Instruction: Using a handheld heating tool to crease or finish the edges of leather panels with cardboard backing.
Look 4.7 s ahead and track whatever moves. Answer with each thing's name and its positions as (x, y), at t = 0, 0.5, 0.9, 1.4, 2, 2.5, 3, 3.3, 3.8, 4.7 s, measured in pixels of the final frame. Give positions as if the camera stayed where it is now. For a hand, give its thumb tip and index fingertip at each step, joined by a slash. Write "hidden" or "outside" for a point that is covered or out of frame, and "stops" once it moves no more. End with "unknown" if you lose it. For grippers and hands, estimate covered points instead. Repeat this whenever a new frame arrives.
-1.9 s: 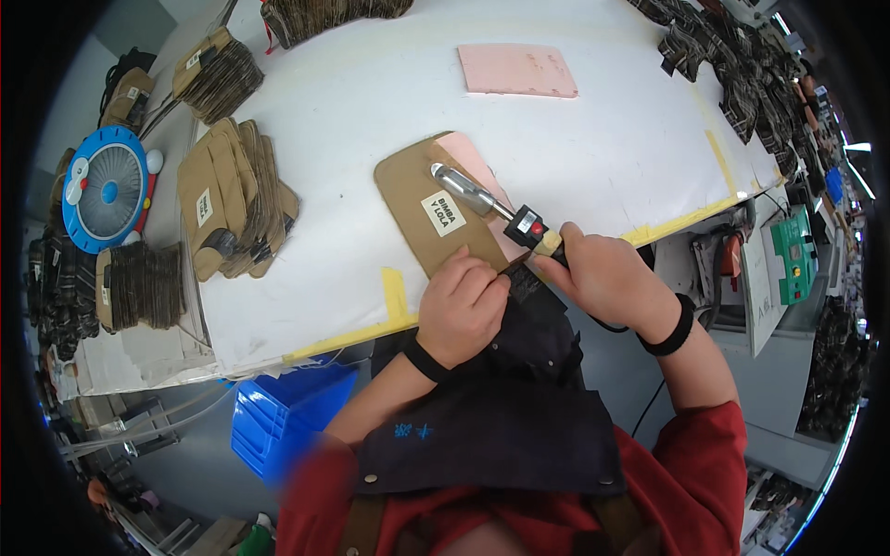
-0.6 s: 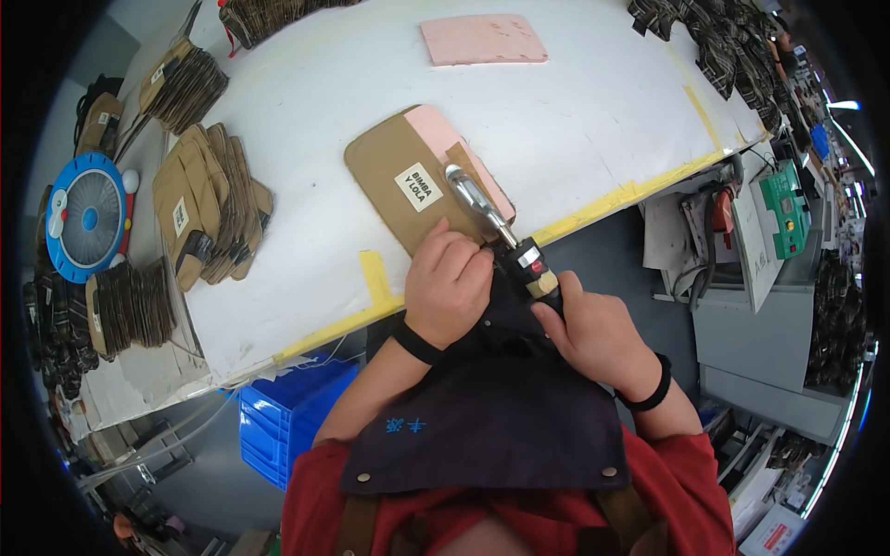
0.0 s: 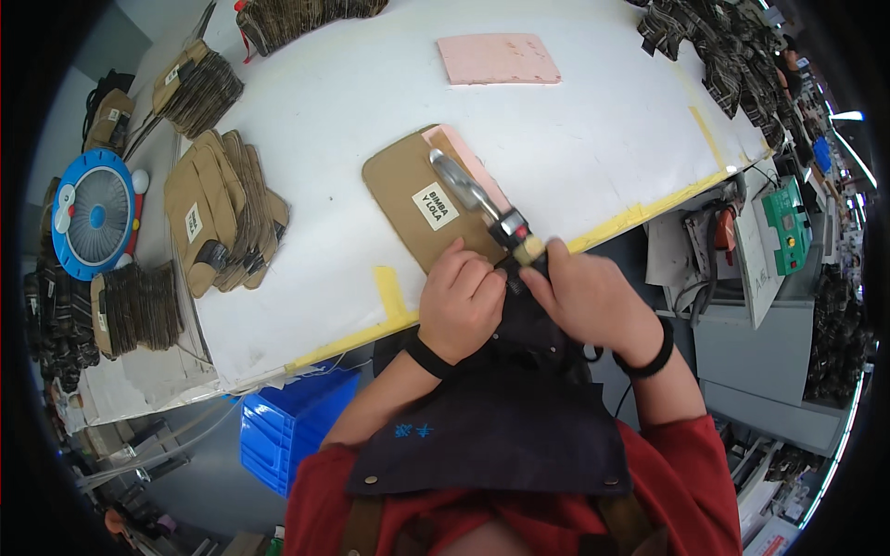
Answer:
handheld heating tool: (508, 227) (522, 244) (487, 207) (483, 187) (508, 197) (527, 254) (516, 237) (484, 193) (490, 180) (527, 74)
left hand: (495, 275)/(499, 277) (497, 277)/(500, 277) (495, 274)/(498, 272) (495, 274)/(498, 276) (493, 272)/(496, 273) (494, 270)/(496, 275) (495, 274)/(497, 277) (497, 271)/(497, 274) (501, 274)/(500, 280) (458, 256)/(442, 230)
right hand: (527, 275)/(556, 266) (544, 291)/(574, 283) (509, 253)/(540, 247) (502, 234)/(531, 227) (521, 247)/(546, 240) (535, 301)/(562, 291) (536, 285)/(566, 275) (504, 238)/(534, 233) (510, 227)/(543, 222) (560, 109)/(554, 81)

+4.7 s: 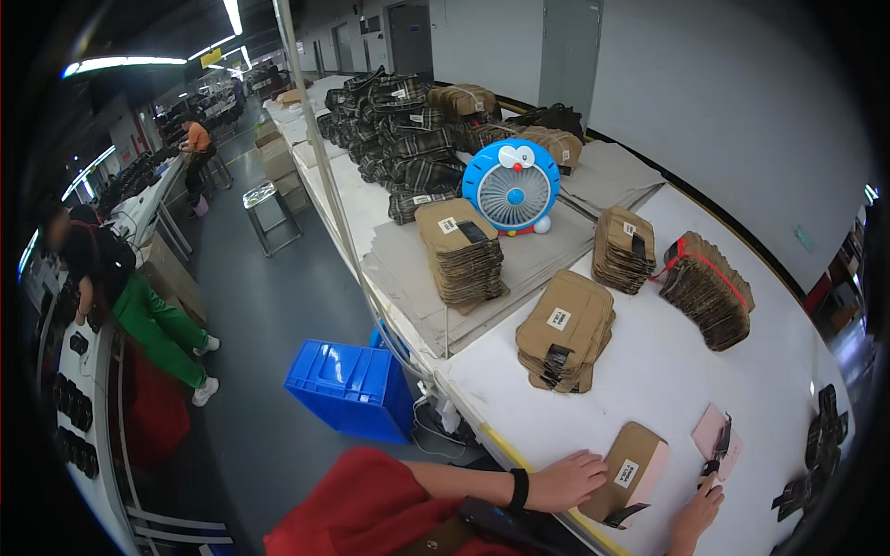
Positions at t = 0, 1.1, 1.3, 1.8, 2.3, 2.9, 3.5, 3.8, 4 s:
handheld heating tool: (713, 461) (698, 471) stops
thin pink cardboard sheet: (651, 475) (642, 450) (643, 453) (678, 431) (681, 464) (649, 499) (673, 490) (657, 501) (647, 499)
tan panel with white label: (626, 473) (563, 386) (567, 345) (559, 312) (571, 321) stops
tan panel with white label: hidden (597, 499) (597, 499) (597, 499) (597, 499) (598, 475) (614, 468) stops
left hand: (587, 498)/(601, 481) (552, 357)/(552, 359) (557, 313)/(569, 315) (549, 289)/(548, 284) (569, 385)/(584, 379) (554, 514)/(592, 473) (541, 504)/(585, 477) stops
right hand: (700, 494)/(716, 478) (660, 453)/(658, 454) (660, 460)/(663, 463) (696, 433)/(694, 431) (693, 477)/(694, 476) (648, 515)/(649, 522) (664, 510)/(665, 516) (647, 520)/(648, 526) (636, 520)/(638, 524)

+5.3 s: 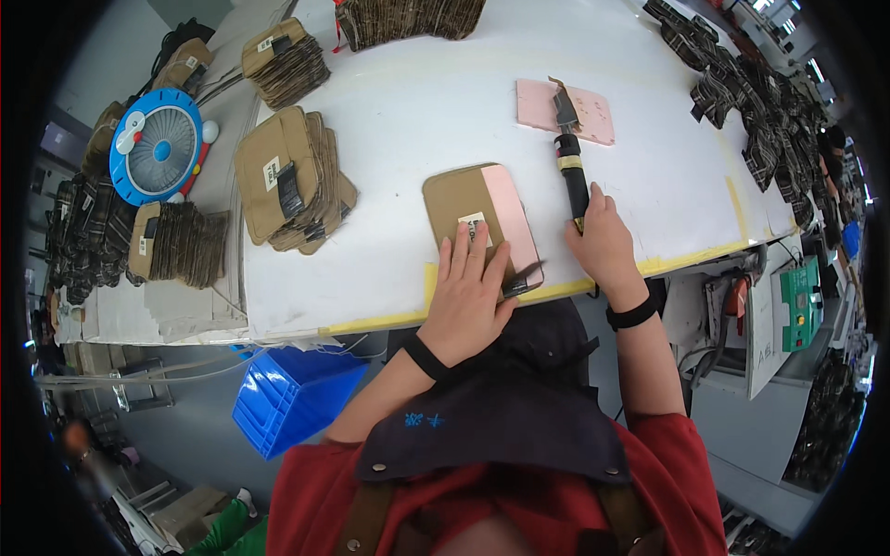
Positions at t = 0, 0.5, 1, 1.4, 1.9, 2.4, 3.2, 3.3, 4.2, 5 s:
handheld heating tool: (569, 153) (546, 251) (556, 298) (532, 226) (540, 276) (538, 280) (572, 297) (568, 300) (549, 302) (535, 273)
left hand: (511, 299)/(506, 245) (505, 304)/(525, 290) (512, 299)/(523, 292) (514, 299)/(522, 293) (516, 300)/(520, 297) stops
right hand: (578, 221)/(602, 182) (582, 316)/(565, 297) (561, 335)/(583, 328) (529, 262)/(553, 266) (552, 323)/(579, 322) (543, 316)/(568, 319) (567, 344)/(590, 337) (560, 345)/(583, 338) (547, 344)/(575, 344) (547, 326)/(573, 326)

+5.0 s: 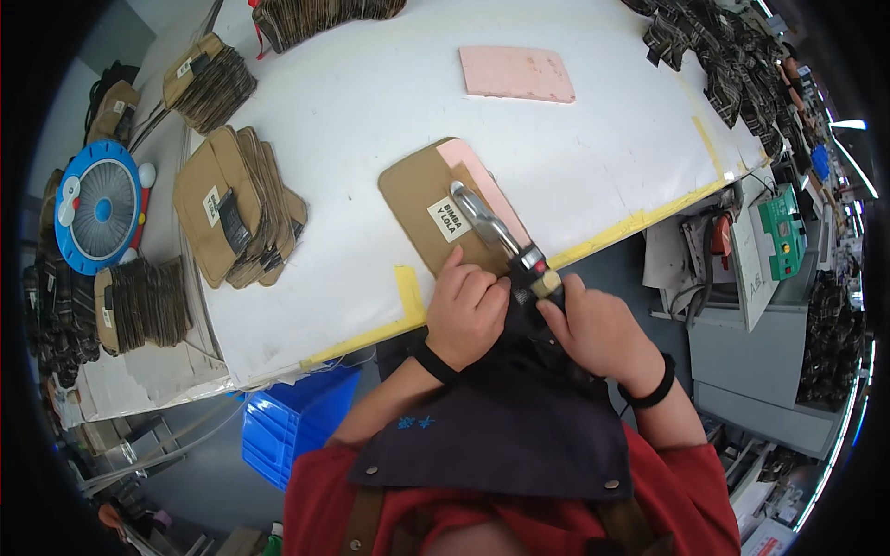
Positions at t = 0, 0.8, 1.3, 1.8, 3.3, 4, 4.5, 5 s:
handheld heating tool: (528, 263) (524, 233) (544, 275) (526, 241) (519, 119) stops
thin pink cardboard sheet: (485, 183) (485, 183) (485, 183) (485, 183) (472, 186) (343, 211) (346, 191) (285, 183)
tan panel with white label: (445, 214) (445, 214) (445, 214) (445, 214) (453, 217) (323, 199) (224, 185) (255, 203)
loose stack of tan panels: (252, 211) (252, 211) (252, 211) (252, 211) (252, 211) (252, 211) (252, 211) (271, 210)
left hand: (501, 289)/(506, 284) (501, 285)/(505, 282) (498, 283)/(503, 281) (497, 288)/(503, 285) (457, 284)/(446, 266) (291, 233)/(301, 239) (195, 211)/(192, 216) (274, 246)/(240, 237)
right hand: (542, 306)/(569, 300) (531, 273)/(559, 270) (541, 316)/(569, 309) (531, 284)/(561, 282) (516, 201)/(505, 176) (402, 157)/(386, 145) (288, 131)/(322, 133) (251, 205)/(254, 187)

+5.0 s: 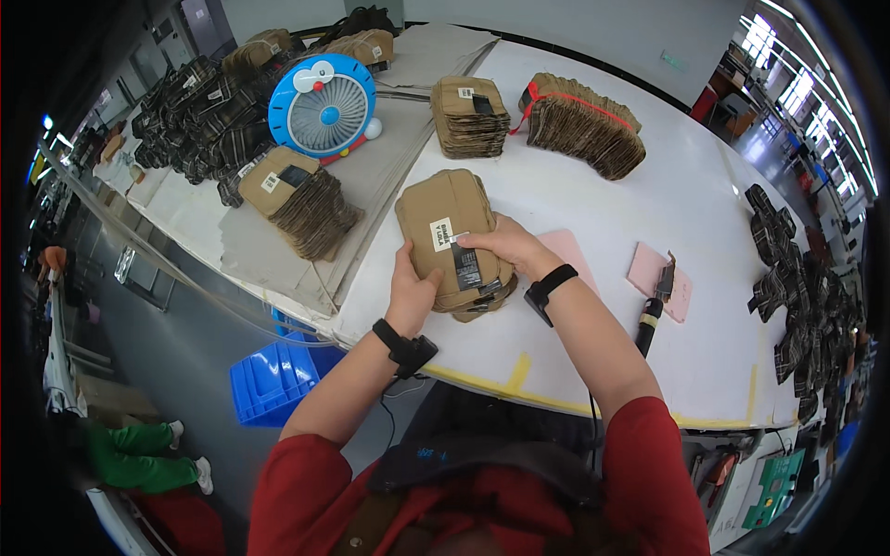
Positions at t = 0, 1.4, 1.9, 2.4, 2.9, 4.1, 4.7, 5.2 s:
tan panel with white label: (446, 234) (465, 316) hidden hidden hidden (454, 222) (449, 186) (451, 171)
loose stack of tan panels: (458, 249) (468, 279) (474, 275) (447, 280) (482, 280) (459, 229) (451, 196) (452, 180)
left hand: (439, 271)/(416, 243) (435, 315)/(410, 272) (437, 304)/(415, 268) (438, 310)/(415, 276) (442, 305)/(423, 274) (394, 193)/(407, 209) (432, 206)/(420, 188) (433, 191)/(420, 173)
right hand: (458, 237)/(459, 225) (542, 222)/(505, 229) (520, 217)/(509, 216) (464, 268)/(474, 211) (557, 230)/(520, 225) (487, 240)/(486, 235) (463, 206)/(462, 211) (464, 189)/(465, 195)

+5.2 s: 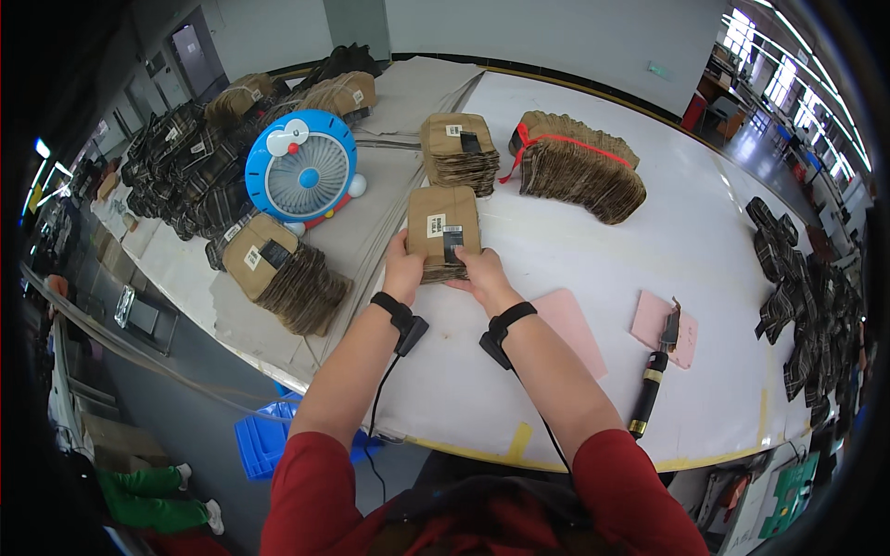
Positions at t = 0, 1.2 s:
tan panel with white label: (442, 225) (422, 232)
left hand: (424, 250)/(410, 230) (430, 271)/(408, 245)

